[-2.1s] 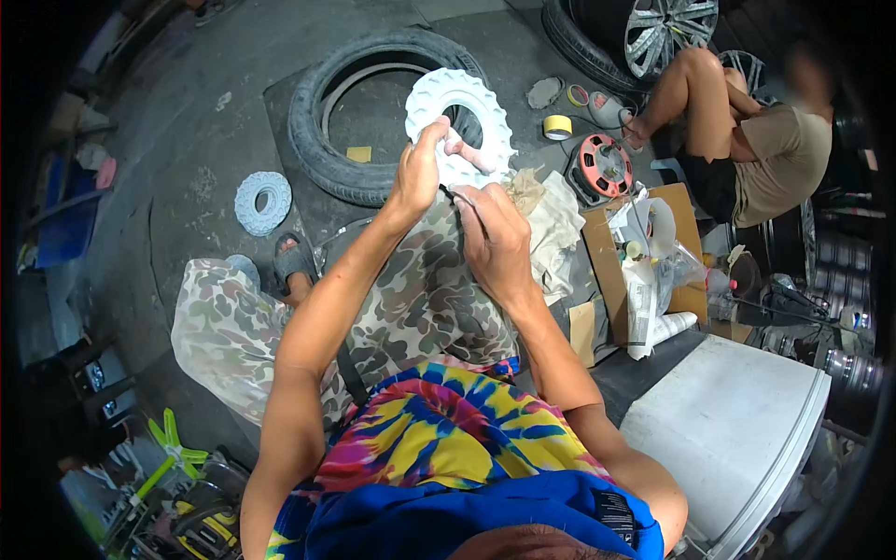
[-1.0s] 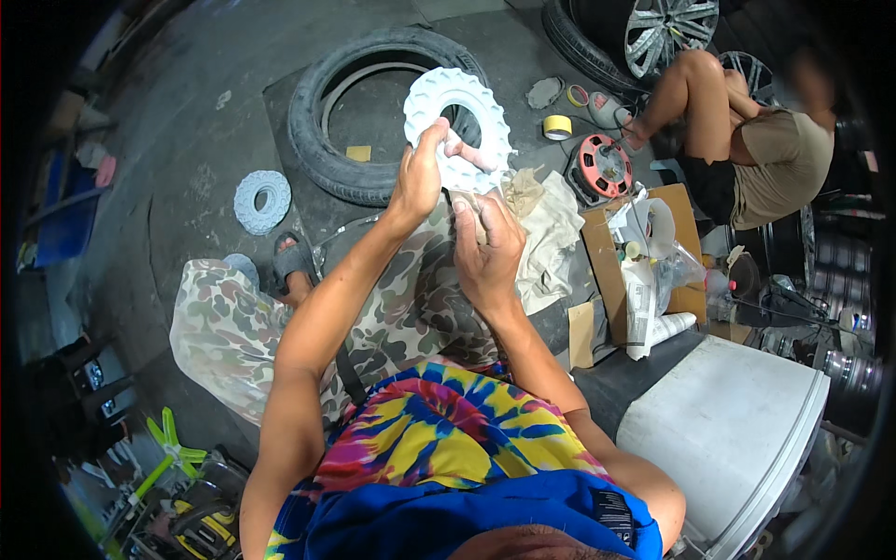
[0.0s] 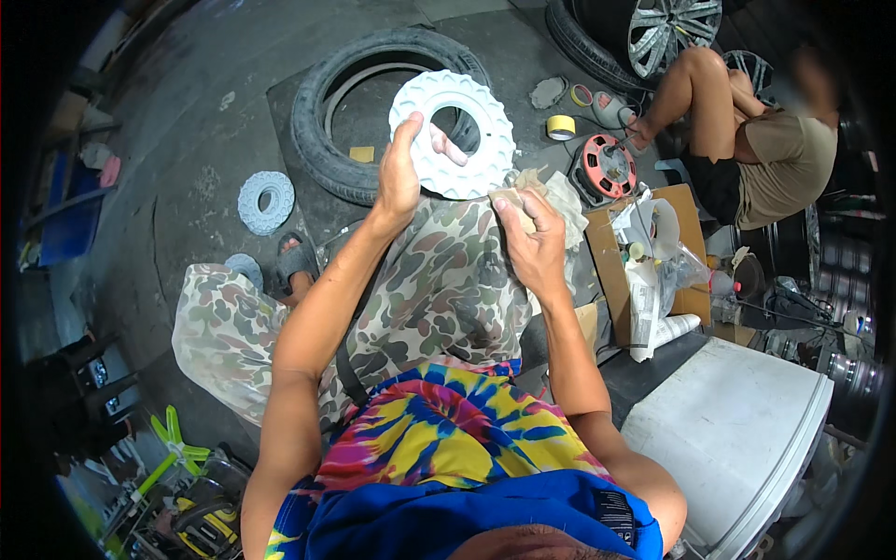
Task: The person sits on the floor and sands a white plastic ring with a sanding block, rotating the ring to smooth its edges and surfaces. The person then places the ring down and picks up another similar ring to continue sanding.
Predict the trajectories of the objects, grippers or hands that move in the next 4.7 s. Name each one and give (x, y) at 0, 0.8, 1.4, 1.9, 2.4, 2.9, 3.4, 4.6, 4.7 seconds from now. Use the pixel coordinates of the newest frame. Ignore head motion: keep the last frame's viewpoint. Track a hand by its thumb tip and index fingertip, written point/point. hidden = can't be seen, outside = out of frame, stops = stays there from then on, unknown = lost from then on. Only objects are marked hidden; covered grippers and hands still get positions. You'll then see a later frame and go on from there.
small folded sanding pad: (510, 203) (492, 208) (466, 204) (474, 207) (478, 207) (471, 203) (462, 206) (467, 203) (464, 198)
left hand: (412, 113)/(439, 148) (422, 110)/(449, 149) (419, 114)/(450, 149) (420, 116)/(452, 151) (423, 115)/(452, 150) (422, 112)/(453, 148) (428, 123)/(459, 156) stops
right hand: (498, 202)/(497, 196) (498, 217)/(494, 204) (474, 213)/(470, 201) (477, 214)/(471, 202) (483, 215)/(474, 197) (478, 211)/(471, 194) (469, 211)/(464, 203) (472, 210)/(466, 193) (472, 208)/(466, 194)

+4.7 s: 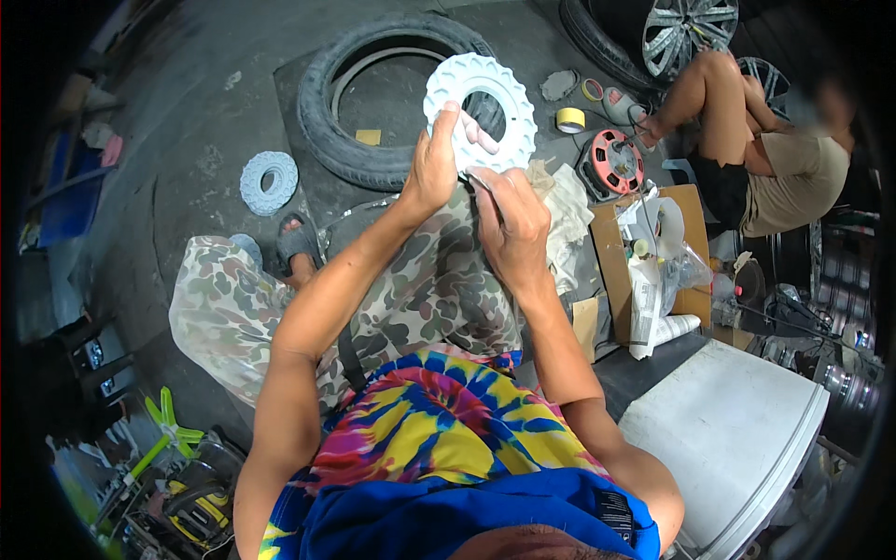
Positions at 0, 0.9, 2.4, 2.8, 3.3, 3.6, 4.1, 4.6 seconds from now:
small folded sanding pad: (475, 181) (514, 194) (479, 181) (476, 186) (491, 200) (507, 188) (482, 190) (483, 190)
left hand: (443, 101)/(472, 138) (443, 106)/(463, 124) (440, 107)/(466, 130) (449, 110)/(465, 128) (452, 114)/(469, 132) (438, 102)/(460, 134) (427, 107)/(454, 135) (427, 104)/(452, 134)
right hand: (482, 192)/(478, 177) (511, 198)/(509, 188) (475, 192)/(472, 183) (484, 194)/(479, 179) (489, 204)/(486, 191) (508, 192)/(506, 182) (483, 196)/(479, 186) (489, 200)/(483, 186)

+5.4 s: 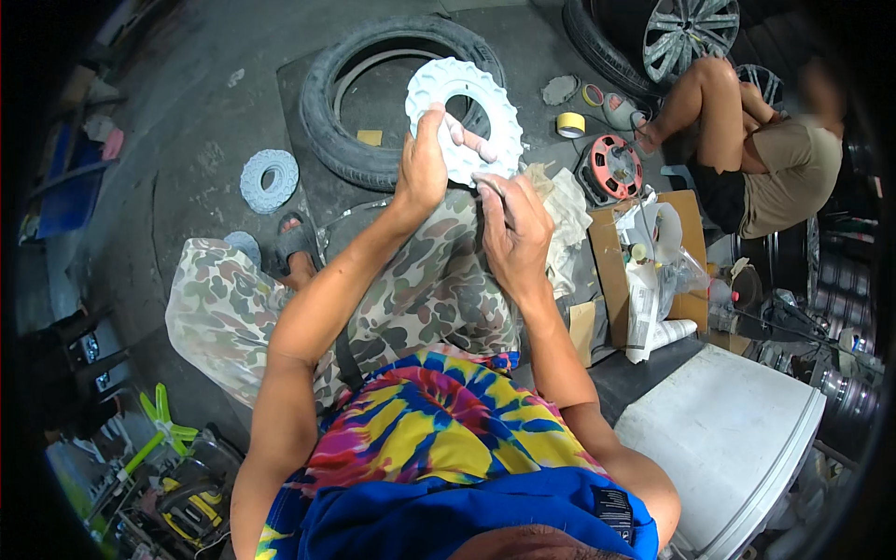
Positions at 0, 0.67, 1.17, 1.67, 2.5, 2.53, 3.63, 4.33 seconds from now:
small folded sanding pad: (484, 182) (467, 173) (468, 187) (478, 181) (478, 193) (479, 183) (482, 193) (487, 186)
left hand: (428, 102)/(453, 134) (437, 105)/(463, 138) (437, 104)/(461, 138) (439, 106)/(463, 138) (457, 115)/(487, 143) (457, 112)/(491, 141) (440, 115)/(463, 145) (439, 114)/(461, 143)
right hand: (487, 189)/(482, 177) (471, 181)/(470, 168) (469, 196)/(465, 185) (478, 186)/(474, 172) (482, 204)/(478, 188) (491, 200)/(486, 184) (490, 203)/(489, 191) (483, 190)/(477, 179)

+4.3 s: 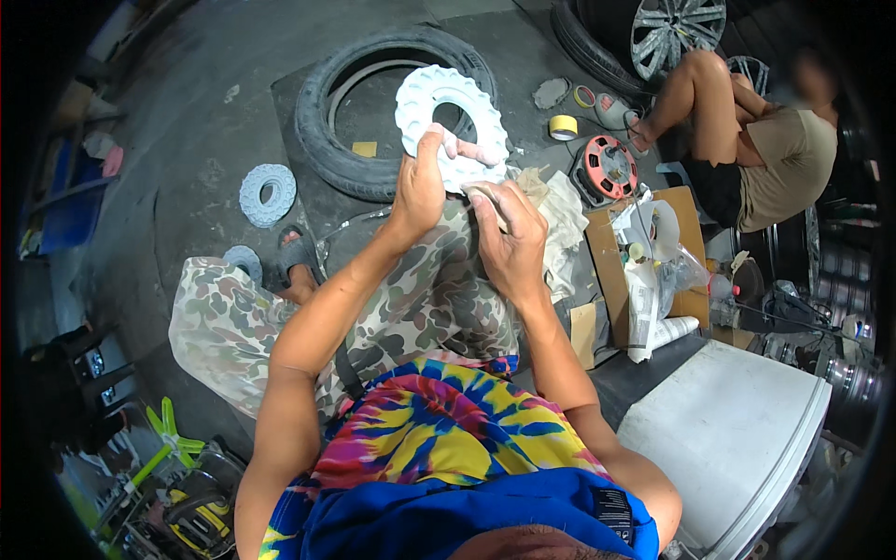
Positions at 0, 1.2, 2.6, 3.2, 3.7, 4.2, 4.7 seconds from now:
white notched plastic ring: (452, 127) (457, 127) (460, 133) (465, 137) stops
small folded sanding pad: (479, 193) (464, 194) (476, 209) (496, 221) (465, 201) (475, 205) (498, 199)
left hand: (429, 125)/(452, 152) (438, 131)/(460, 156) (443, 134)/(457, 156) (451, 136)/(468, 156) (433, 125)/(471, 155) (442, 129)/(480, 159) (442, 127)/(483, 154)
right hand: (474, 197)/(468, 186) (467, 202)/(464, 190) (478, 218)/(475, 207) (492, 226)/(492, 219) (473, 216)/(467, 196) (480, 217)/(475, 202) (504, 216)/(498, 195)

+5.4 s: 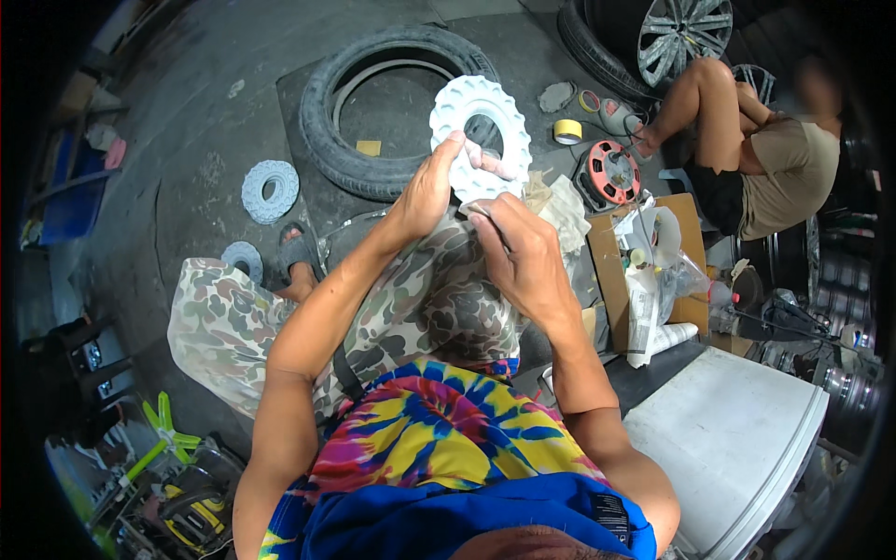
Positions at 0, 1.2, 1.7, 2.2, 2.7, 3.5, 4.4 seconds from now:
white notched plastic ring: (480, 137) (493, 137) (488, 163) (494, 176) (504, 181) (495, 185) (492, 182)
small folded sanding pad: (472, 210) (459, 178) (503, 193) (480, 217) (478, 199) (504, 237) (495, 160)
left hand: (450, 133)/(500, 161) (448, 124)/(487, 139) (427, 107)/(483, 163) (456, 125)/(483, 148) (458, 128)/(482, 158) (457, 130)/(472, 156) (435, 118)/(466, 174)
right hand: (478, 220)/(473, 202) (464, 191)/(463, 181) (505, 208)/(501, 186) (484, 230)/(479, 202) (478, 200)/(475, 192) (506, 246)/(504, 231) (484, 179)/(479, 154)

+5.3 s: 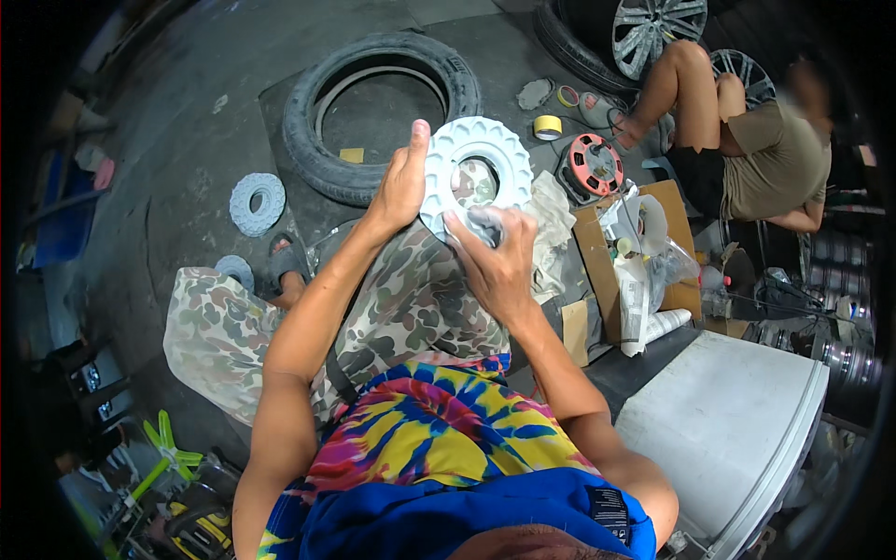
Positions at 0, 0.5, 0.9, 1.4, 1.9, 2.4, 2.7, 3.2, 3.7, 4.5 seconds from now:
white notched plastic ring: (476, 179) (471, 183) (471, 184) (469, 184) (381, 52) (233, 48) (217, 85) (236, 78) (254, 83) (280, 81)
small folded sanding pad: (463, 228) (462, 151) (473, 130) (524, 194) (492, 127) (275, 97) (288, 79) (261, 122) (280, 124) (269, 105)
left hand: (416, 126)/(453, 158) (399, 123)/(454, 164) (397, 120)/(460, 159) (446, 142)/(462, 155) (350, 30)/(377, 44) (213, 58)/(253, 68) (192, 99)/(238, 98) (206, 97)/(251, 94) (227, 90)/(258, 99) (218, 86)/(276, 89)
right hand: (462, 239)/(453, 212) (458, 160)/(456, 141) (459, 149)/(456, 125) (515, 199)/(515, 179) (479, 140)/(469, 113) (274, 100)/(276, 111) (279, 95)/(284, 99) (264, 134)/(254, 123) (293, 129)/(283, 123) (267, 116)/(259, 110)

